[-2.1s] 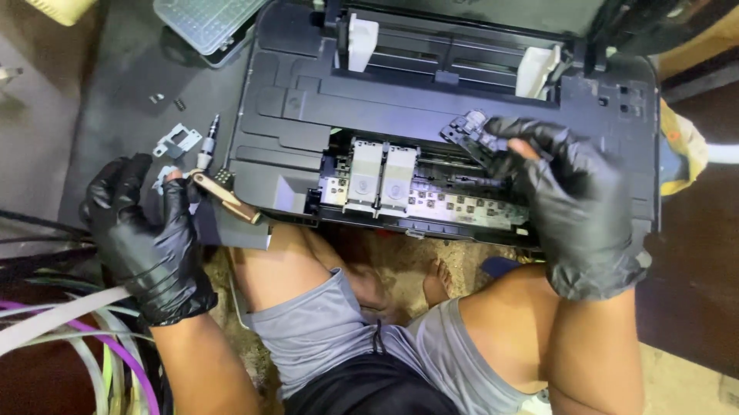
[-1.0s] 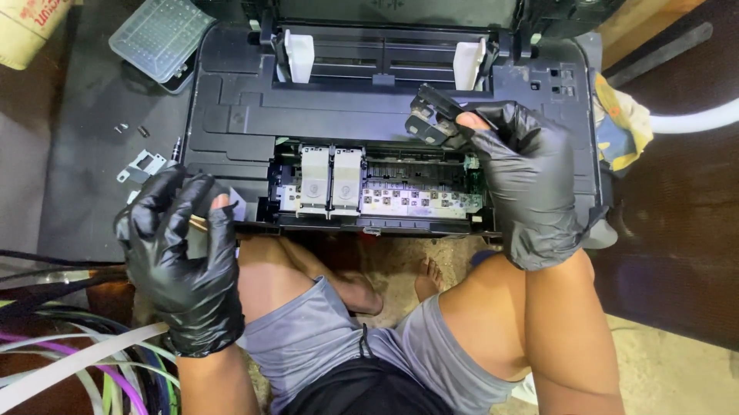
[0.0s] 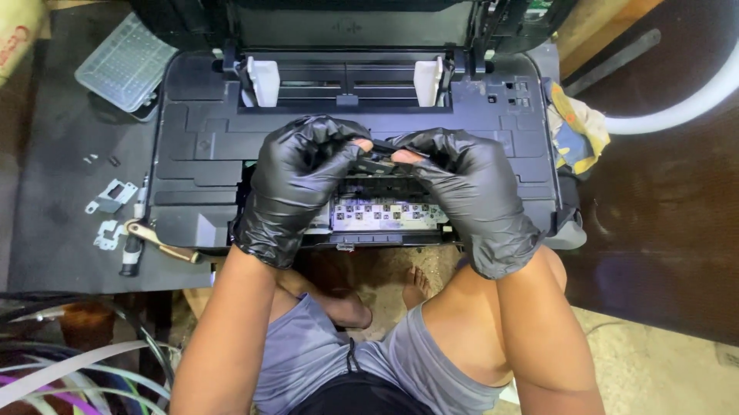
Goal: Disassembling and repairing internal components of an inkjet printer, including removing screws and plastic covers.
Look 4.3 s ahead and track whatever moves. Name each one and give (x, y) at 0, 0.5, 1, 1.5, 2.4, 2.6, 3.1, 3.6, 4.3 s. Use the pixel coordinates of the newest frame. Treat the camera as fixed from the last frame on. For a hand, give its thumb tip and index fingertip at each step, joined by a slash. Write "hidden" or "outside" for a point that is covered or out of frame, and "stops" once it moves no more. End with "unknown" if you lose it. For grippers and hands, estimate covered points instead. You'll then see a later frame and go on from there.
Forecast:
black plastic button assembly: (379, 158) (377, 156) (530, 114) (514, 161) (502, 138) (515, 127) (558, 104) (494, 107) (493, 116)
left hand: (364, 145)/(356, 139) (366, 144)/(356, 135) (374, 163)/(363, 136) (355, 171)/(383, 115) (371, 172)/(384, 103) (372, 171)/(387, 100) (366, 171)/(381, 98) (375, 168)/(389, 90) (368, 175)/(391, 95)
right hand: (400, 161)/(409, 143) (399, 161)/(408, 147) (563, 112)/(546, 105) (547, 165)/(545, 131) (524, 148)/(533, 128) (538, 135)/(541, 121) (582, 114)/(563, 101) (513, 109)/(515, 78) (512, 123)/(515, 83)

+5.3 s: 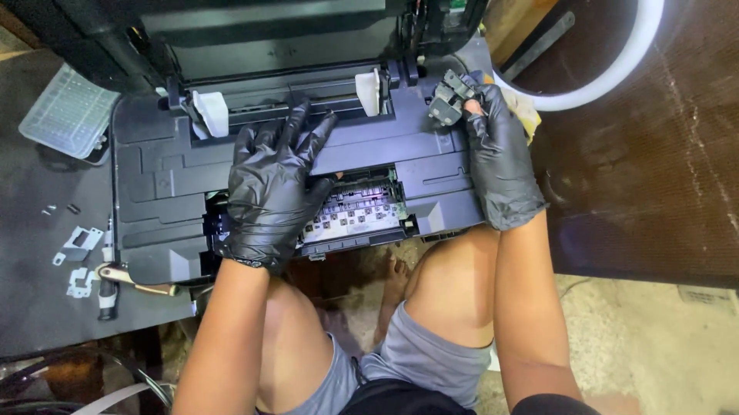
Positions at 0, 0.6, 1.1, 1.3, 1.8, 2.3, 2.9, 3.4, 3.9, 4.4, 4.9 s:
black plastic button assembly: (451, 99) (465, 92) (447, 100) (450, 55) (455, 17) (438, 26) (425, 87) (513, 131) (478, 143) (443, 156) (401, 232)
left hand: (326, 184)/(334, 114) (332, 180)/(334, 116) (327, 185)/(336, 112) (329, 182)/(333, 113) (329, 182)/(332, 111) (328, 182)/(330, 112) (327, 184)/(331, 113) (329, 187)/(336, 116) (328, 186)/(337, 115) (341, 184)/(336, 113) (382, 228)/(395, 196)
right hand: (468, 104)/(461, 88) (481, 97)/(474, 95) (466, 107)/(463, 90) (469, 55)/(479, 55) (493, 18)/(484, 2) (461, 32)/(466, 6) (443, 89)/(447, 87) (529, 136)/(511, 105) (495, 154)/(482, 143) (466, 169)/(486, 135) (424, 218)/(407, 207)

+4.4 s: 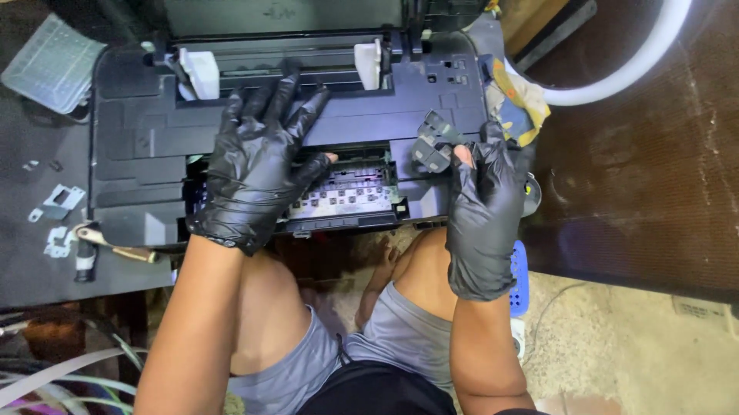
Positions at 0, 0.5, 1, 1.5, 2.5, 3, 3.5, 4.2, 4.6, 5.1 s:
black plastic button assembly: (436, 143) (382, 218) (385, 161) (451, 73) outside outside outside outside outside outside
left hand: (327, 164)/(326, 87) (357, 211)/(374, 176) (371, 162)/(359, 145) (394, 112)/(390, 97) (434, 11)/(401, 22) (436, 7)/(392, 24) (437, 5)/(398, 16) (436, 6)/(399, 17) (427, 8)/(394, 22) (428, 10)/(396, 14)
right hand: (459, 158)/(484, 123) (409, 206)/(393, 194) (428, 174)/(405, 167) (458, 92)/(468, 78) (469, 3)/(487, 17) (462, 2)/outside (460, 2)/outside outside (469, 2)/outside outside

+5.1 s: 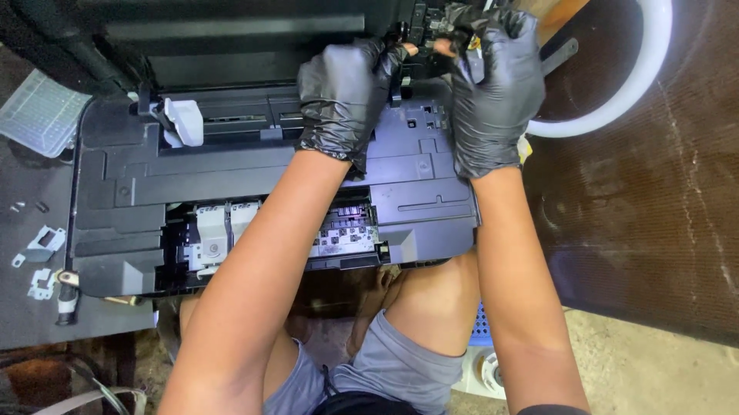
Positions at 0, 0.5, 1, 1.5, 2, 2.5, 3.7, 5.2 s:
black plastic button assembly: (436, 23) (434, 32) (434, 48) (435, 33) (434, 32) (433, 27) (423, 33) (423, 33)
left hand: (404, 55)/(374, 58) (402, 53)/(375, 63) (418, 71)/(396, 61) (429, 58)/(401, 42) (432, 55)/(407, 38) (425, 50)/(403, 48) (405, 47)/(386, 53) (65, 249)/(45, 224)
right hand: (435, 33)/(466, 28) (444, 39)/(454, 30) (449, 56)/(461, 38) (451, 56)/(456, 27) (452, 57)/(454, 29) (453, 54)/(455, 27) (420, 59)/(493, 8) (168, 252)/(95, 201)

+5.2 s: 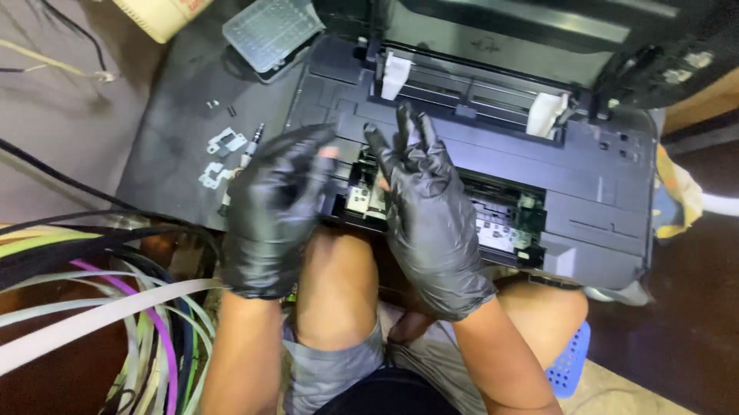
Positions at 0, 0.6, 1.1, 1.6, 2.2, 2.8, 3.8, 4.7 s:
silver and black precision screwdriver: (247, 156) (247, 156) (247, 156) (247, 156) (247, 156) (247, 156) (247, 156) (225, 153)
pair of small silver screws: (212, 104) (212, 104) (196, 112) (240, 149) (314, 210) (399, 190) hidden hidden
left hand: (331, 158)/(330, 134) (176, 116)/(180, 96) (188, 107)/(189, 105) (178, 109)/(180, 98) (288, 207)/(279, 180) (402, 197)/(396, 189) (194, 205)/(171, 192) (191, 199)/(179, 197)
right hand: (389, 191)/(367, 129) (299, 194)/(253, 144) (275, 184)/(244, 149) (286, 191)/(246, 151) (299, 225)/(311, 194) (396, 213)/(419, 197) (234, 222)/(206, 211) (191, 199)/(195, 186)

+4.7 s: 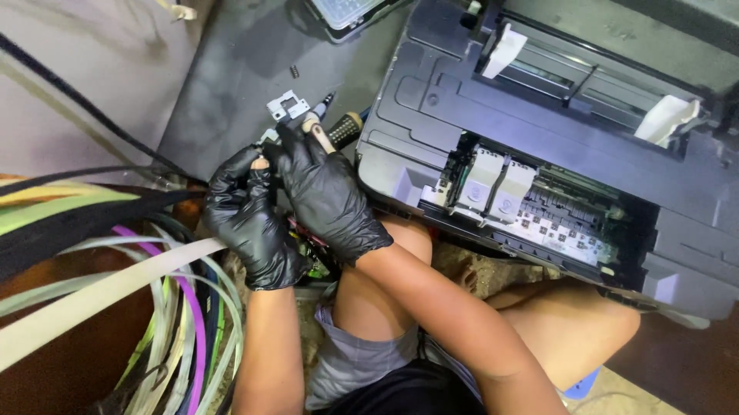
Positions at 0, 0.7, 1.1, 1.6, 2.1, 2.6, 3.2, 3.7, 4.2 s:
silver and black precision screwdriver: (316, 112) (319, 133) (465, 177) (633, 208) (677, 322) (634, 311) (640, 300) (630, 253) (648, 275)
pair of small silver screws: hidden hidden (409, 185) (565, 264) (592, 246) (595, 256) (619, 255) (629, 202) (707, 238)
left hand: (274, 160)/(263, 156) (305, 152)/(300, 150) (414, 179)/(408, 177) (573, 269)/(557, 254) (600, 246)/(592, 230) (601, 255)/(593, 242) (616, 252)/(619, 242) (629, 208)/(635, 185) (703, 236)/(714, 231)
right hand: (280, 162)/(281, 146) (277, 211)/(288, 184) (457, 208)/(448, 175) (579, 275)/(578, 272) outside outside/(727, 354) (723, 334)/(737, 351) (689, 303)/(707, 274) (659, 301)/(668, 294)

